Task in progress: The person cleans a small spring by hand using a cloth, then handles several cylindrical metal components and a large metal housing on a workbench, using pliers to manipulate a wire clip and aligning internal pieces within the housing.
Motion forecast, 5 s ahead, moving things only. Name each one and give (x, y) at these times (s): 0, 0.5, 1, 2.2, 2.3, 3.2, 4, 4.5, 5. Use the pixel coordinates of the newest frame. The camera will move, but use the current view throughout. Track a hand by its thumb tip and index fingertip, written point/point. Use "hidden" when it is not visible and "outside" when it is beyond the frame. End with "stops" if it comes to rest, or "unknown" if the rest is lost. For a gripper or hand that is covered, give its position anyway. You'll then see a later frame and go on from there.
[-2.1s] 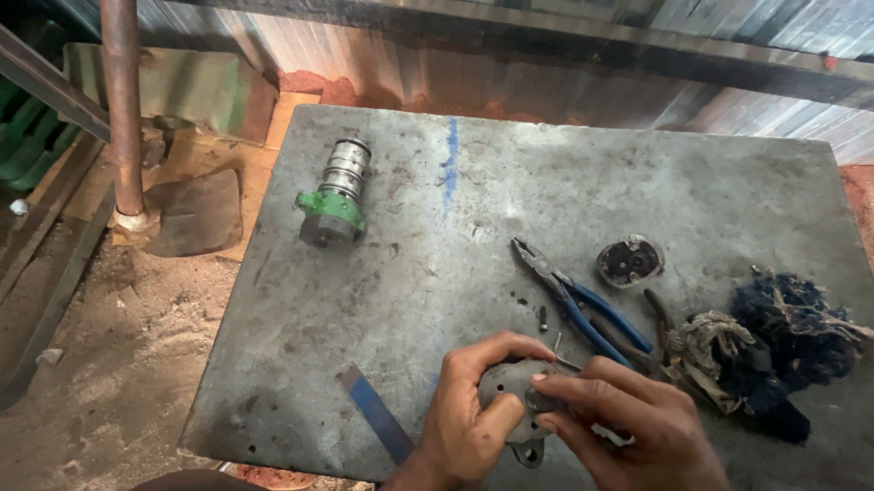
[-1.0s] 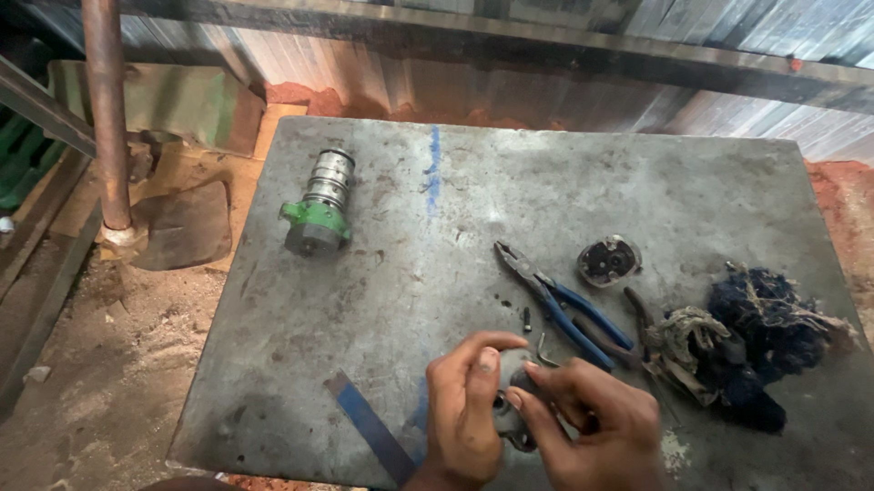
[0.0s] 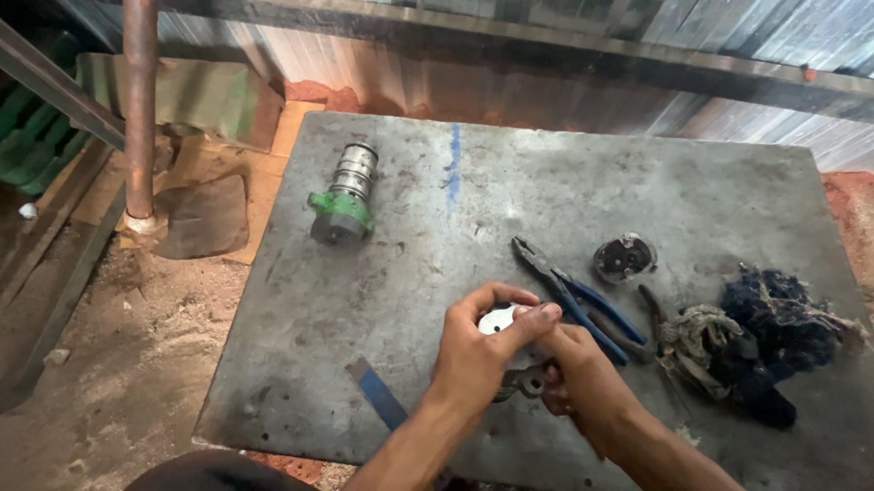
large metal housing: (511, 348) (510, 346) (492, 340) (504, 345) (504, 345) (501, 339) (503, 355) (512, 358) (529, 384)
small cylindrical metal piston: hidden hidden hidden (514, 331) (514, 330) (510, 321) (511, 345) (522, 350) (542, 375)
left hand: (551, 312)/(540, 308) (538, 313)/(535, 307) (516, 313)/(512, 303) (495, 344)/(518, 310) (494, 343)/(517, 307) (491, 336)/(513, 300) (463, 290)/(518, 319) (473, 294)/(524, 320) (489, 316)/(545, 345)
right hand: (535, 312)/(527, 342) (535, 315)/(525, 343) (562, 290)/(512, 338) (580, 359)/(552, 319) (577, 364)/(548, 320) (564, 374)/(537, 337) (565, 378)/(538, 351) (563, 362)/(544, 341) (586, 365)/(559, 361)

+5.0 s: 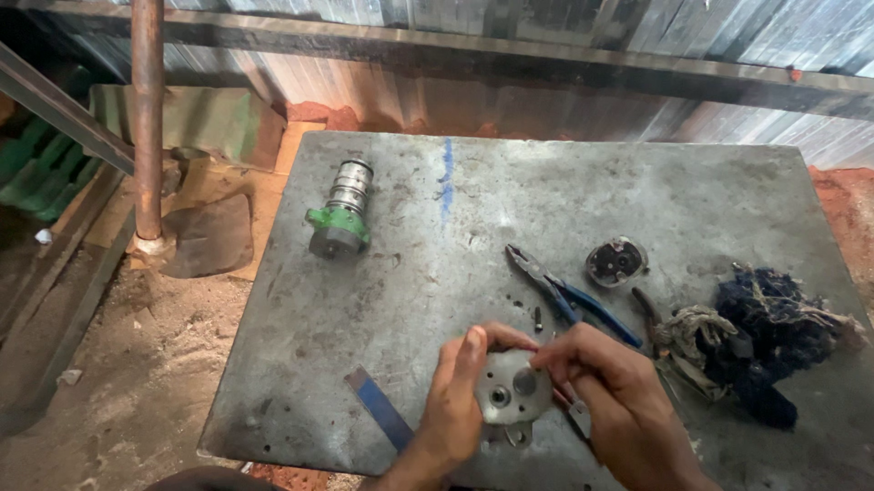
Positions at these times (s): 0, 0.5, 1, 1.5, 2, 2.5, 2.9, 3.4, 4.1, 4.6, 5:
large metal housing: (513, 390) (519, 412) (519, 409) (517, 401) (515, 399) (515, 399) (486, 379) (463, 360) (475, 367) (508, 386) (508, 375)
blue-handled pliers: (559, 292) (559, 292) (559, 292) (559, 292) (559, 292) (559, 292) (559, 292) (559, 292) (559, 301) (587, 271) (582, 367)
small cylindrical metal piston: (526, 381) (529, 407) (530, 403) (528, 394) (526, 392) (526, 391) (496, 370) (467, 341) (479, 350) (516, 377) (521, 370)
left hand: (472, 324)/(529, 351) (481, 356)/(538, 373) (480, 349)/(542, 367) (473, 341)/(535, 358) (468, 341)/(536, 360) (468, 341)/(535, 359) (431, 321)/(500, 338) (403, 305)/(470, 320) (416, 311)/(480, 324) (462, 325)/(518, 345) (545, 437)/(527, 327)
right hand: (571, 370)/(545, 366) (568, 389)/(545, 390) (562, 369)/(549, 369) (559, 371)/(544, 342) (562, 366)/(554, 344) (544, 380)/(542, 355) (559, 334)/(556, 324) (564, 330)/(574, 304) (558, 339)/(585, 288) (593, 304)/(603, 273) (647, 432)/(564, 374)

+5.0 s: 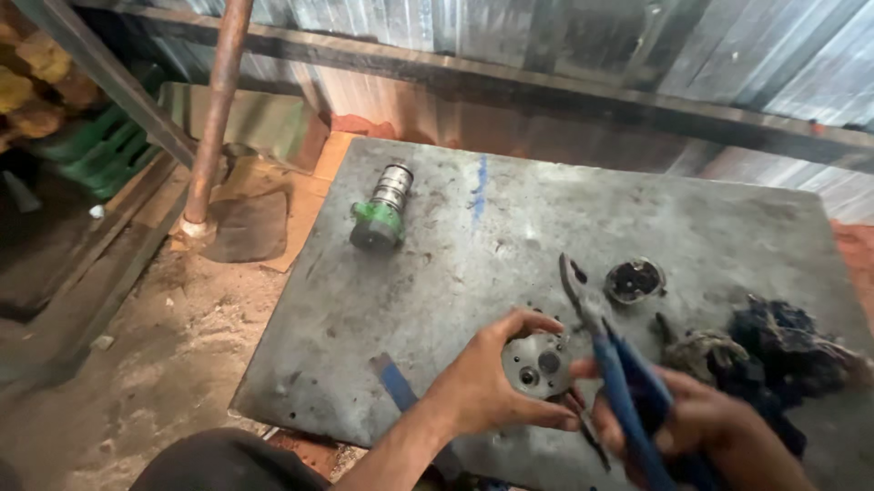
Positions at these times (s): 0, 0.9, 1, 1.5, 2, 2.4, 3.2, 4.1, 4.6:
large metal housing: (537, 367) (545, 373) (547, 375) (532, 357) (530, 355) (519, 351) (537, 381) (543, 383) (539, 373)
blue-handled pliers: (610, 357) (553, 425) (555, 427) (566, 406) (563, 404) (603, 394) (722, 362) (596, 364) (628, 370)
small cylindrical metal piston: (549, 363) (555, 354) (558, 355) (552, 337) (554, 334) (585, 320) (695, 272) (579, 307) (565, 311)
left hand: (570, 425)/(557, 325) (611, 414)/(543, 327) (612, 421)/(542, 331) (565, 403)/(553, 323) (564, 423)/(561, 334) (548, 422)/(548, 333) (573, 451)/(558, 349) (568, 440)/(563, 348) (567, 438)/(556, 337)
right hand: (667, 424)/(588, 371) (526, 415)/(494, 384) (527, 412)/(495, 383) (530, 405)/(503, 383) (545, 398)/(522, 380) (633, 387)/(599, 366) (773, 480)/(693, 439) (616, 419)/(590, 405) (637, 410)/(621, 390)

